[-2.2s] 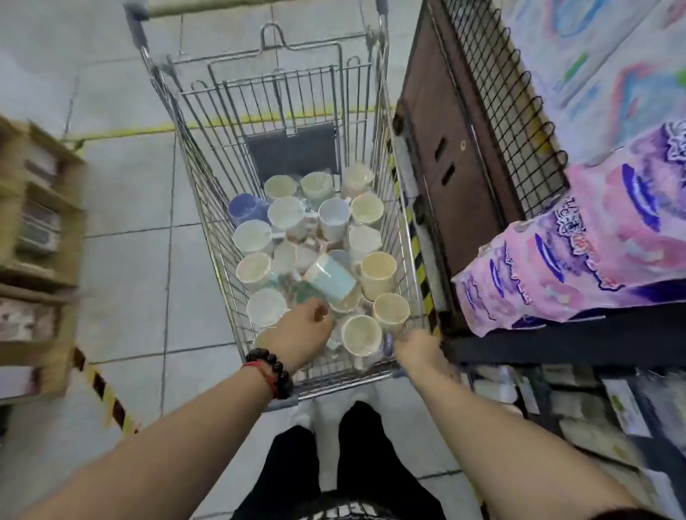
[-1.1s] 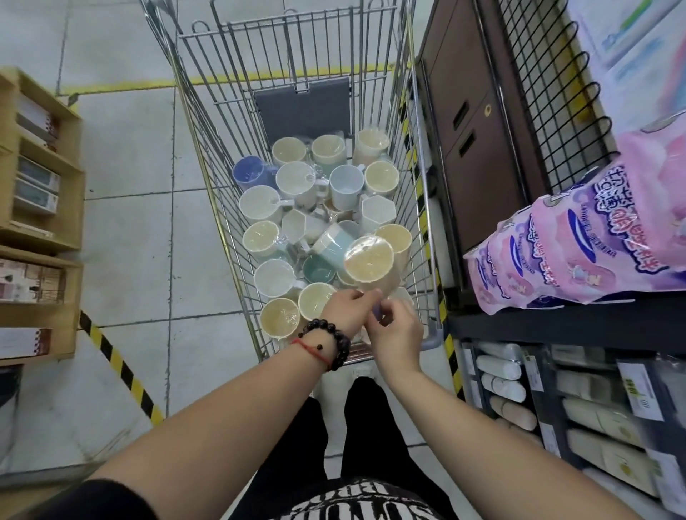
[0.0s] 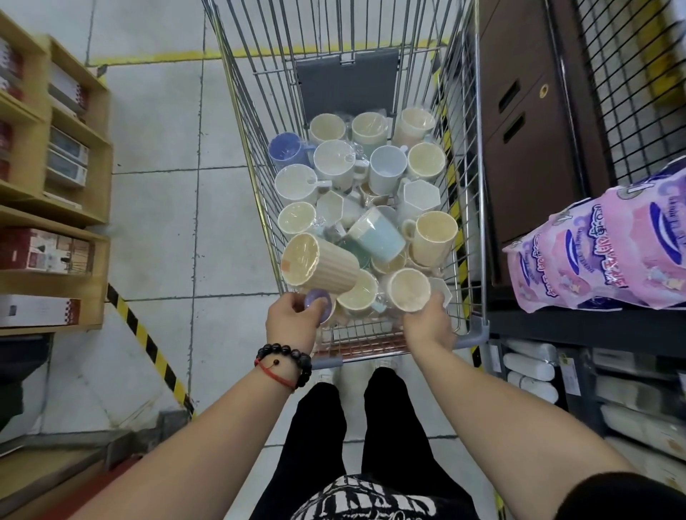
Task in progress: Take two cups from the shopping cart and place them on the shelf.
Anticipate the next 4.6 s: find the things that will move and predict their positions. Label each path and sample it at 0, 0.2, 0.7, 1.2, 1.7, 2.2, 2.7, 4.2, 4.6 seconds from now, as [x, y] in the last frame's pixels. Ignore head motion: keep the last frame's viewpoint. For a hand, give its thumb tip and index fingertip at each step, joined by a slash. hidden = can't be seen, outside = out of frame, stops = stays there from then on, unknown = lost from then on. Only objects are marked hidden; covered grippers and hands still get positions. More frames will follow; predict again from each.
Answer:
cream ribbed mug with purple handle: [318, 266] [320, 264] [336, 250] [517, 212] hidden hidden hidden hidden hidden
pink mug with white rim: [407, 292] [411, 279] [422, 274] [588, 271] outside hidden hidden hidden hidden
left hand: [324, 301]/[316, 308] [322, 302]/[314, 309] [328, 287]/[324, 291] [429, 231]/[432, 231] outside unknown
right hand: [413, 312]/[429, 300] [418, 297]/[438, 288] [431, 300]/[434, 298] [627, 311]/[635, 316] outside unknown

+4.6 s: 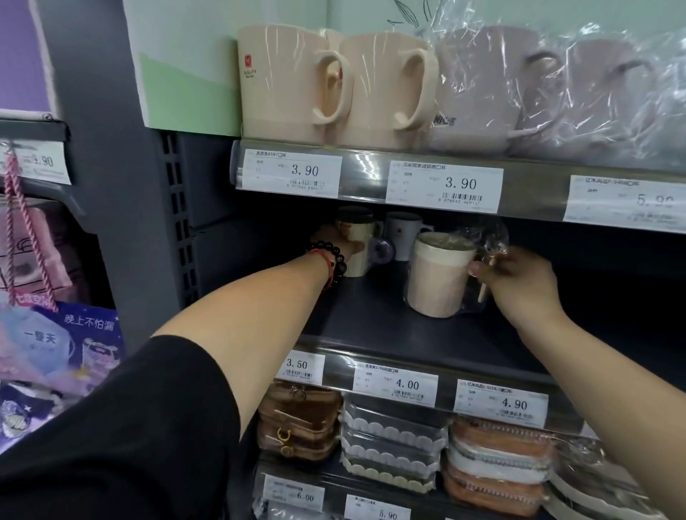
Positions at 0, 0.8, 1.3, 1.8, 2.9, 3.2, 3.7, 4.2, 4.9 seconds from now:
cream ribbed mug with purple handle: [356, 242] [354, 238] [354, 237] [352, 236] [356, 236] [357, 238] [341, 267] hidden hidden
pink mug with white rim: [439, 274] [435, 273] [429, 257] [420, 247] [409, 244] [409, 246] [409, 246] hidden hidden
left hand: [364, 245]/[347, 230] [366, 237]/[341, 223] [349, 257]/[344, 251] [354, 271]/[354, 251] [356, 270]/[356, 250] [365, 272]/[359, 268] [240, 427]/[236, 387] unknown
right hand: [471, 265]/[477, 258] [466, 279]/[467, 260] [459, 259]/[457, 249] [446, 247]/[452, 239] [432, 243]/[438, 238] [444, 272]/[439, 272] [299, 394]/[288, 386] outside outside

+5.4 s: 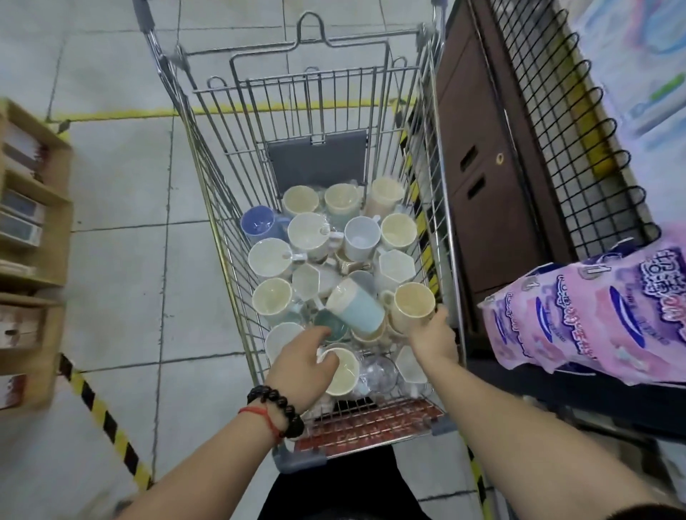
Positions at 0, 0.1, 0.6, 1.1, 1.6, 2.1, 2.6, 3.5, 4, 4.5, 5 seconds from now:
cream mug with rabbit print: [412, 307] [412, 306] [415, 310] [388, 328] [303, 317] [301, 321] [303, 325] [398, 271] hidden hidden hidden
light blue mug with white rim: [356, 307] [356, 307] [356, 307] [356, 307] [355, 304] [348, 320] [348, 340] [487, 296] hidden hidden hidden
left hand: [333, 349]/[333, 323] [336, 349]/[338, 328] [354, 343]/[354, 320] [364, 326]/[360, 319] [287, 343]/[282, 352] [288, 350]/[282, 357] [292, 353]/[287, 360] [376, 289]/[374, 294] unknown
right hand: [417, 319]/[438, 308] [421, 315]/[440, 310] [424, 323]/[428, 314] [407, 338]/[400, 321] [371, 320]/[376, 302] [363, 323]/[365, 295] [355, 319]/[360, 314] [511, 319]/[527, 313] unknown

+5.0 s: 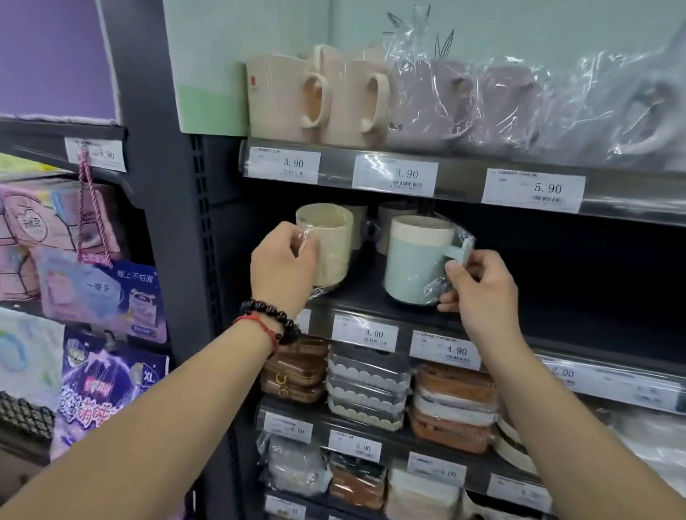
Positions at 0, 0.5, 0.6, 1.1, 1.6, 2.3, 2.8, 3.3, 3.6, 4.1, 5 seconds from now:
cream mug with rabbit print: [324, 243] [341, 236] [345, 239] [348, 239] [344, 231] [343, 230] [341, 230] [339, 234] [339, 234] hidden hidden
light blue mug with white rim: [418, 259] [408, 259] [409, 259] [405, 252] [404, 250] [396, 239] [396, 240] [394, 242] [394, 242] hidden hidden
left hand: [310, 236]/[305, 249] [366, 243]/[359, 249] [347, 243]/[342, 236] [361, 251]/[335, 218] [355, 242]/[328, 216] [348, 246]/[332, 221] [335, 244]/[326, 228] [342, 301]/[338, 282] [205, 425]/[199, 408] outside outside
right hand: [455, 259]/[456, 257] [437, 262]/[442, 262] [440, 261]/[445, 262] [435, 253]/[439, 254] [435, 253]/[436, 252] [422, 242]/[422, 238] [425, 247]/[432, 240] [383, 294]/[377, 283] [248, 408]/[239, 389] outside outside

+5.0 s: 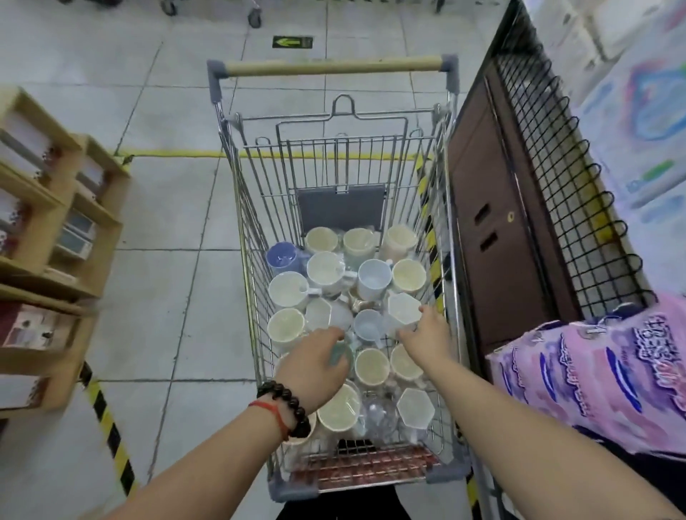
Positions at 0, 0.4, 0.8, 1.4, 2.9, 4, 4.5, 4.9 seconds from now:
white hexagonal mug: [403, 312] [401, 307] [393, 322] [343, 347] [327, 307] hidden hidden hidden
white hexagonal mug: [327, 315] [327, 315] [327, 315] [327, 315] [392, 297] hidden hidden hidden
left hand: [347, 348]/[347, 333] [349, 345]/[353, 327] [347, 340]/[345, 310] [324, 347]/[324, 341] [316, 323]/[313, 330] unknown
right hand: [400, 330]/[420, 309] [385, 319]/[415, 297] [383, 341]/[400, 308] [370, 336]/[358, 310] [404, 322]/[406, 335] unknown

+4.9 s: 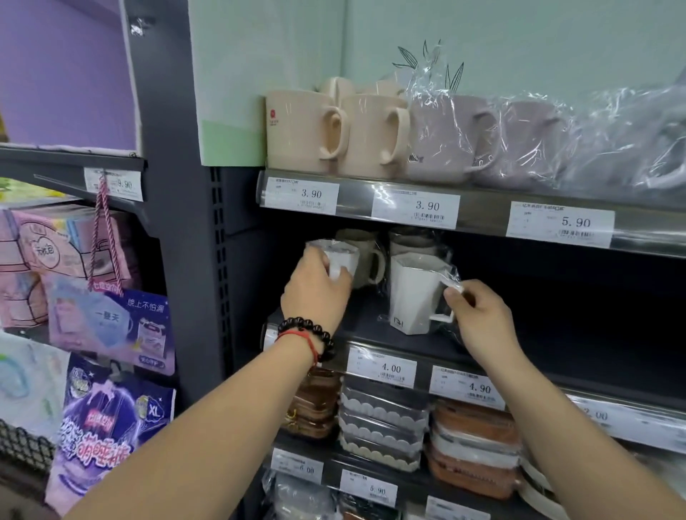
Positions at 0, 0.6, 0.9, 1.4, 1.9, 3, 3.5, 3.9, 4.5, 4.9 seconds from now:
white hexagonal mug: [336, 266] [347, 274] [349, 271] [350, 270] [352, 270] hidden hidden hidden hidden hidden
left hand: [345, 267]/[328, 270] [352, 283]/[321, 254] [357, 279]/[331, 259] [357, 285]/[332, 262] [341, 277]/[320, 248] outside unknown
right hand: [449, 288]/[446, 299] [444, 281]/[442, 291] [441, 281]/[439, 287] [443, 279]/[438, 281] [456, 284]/[457, 268] outside outside outside outside outside

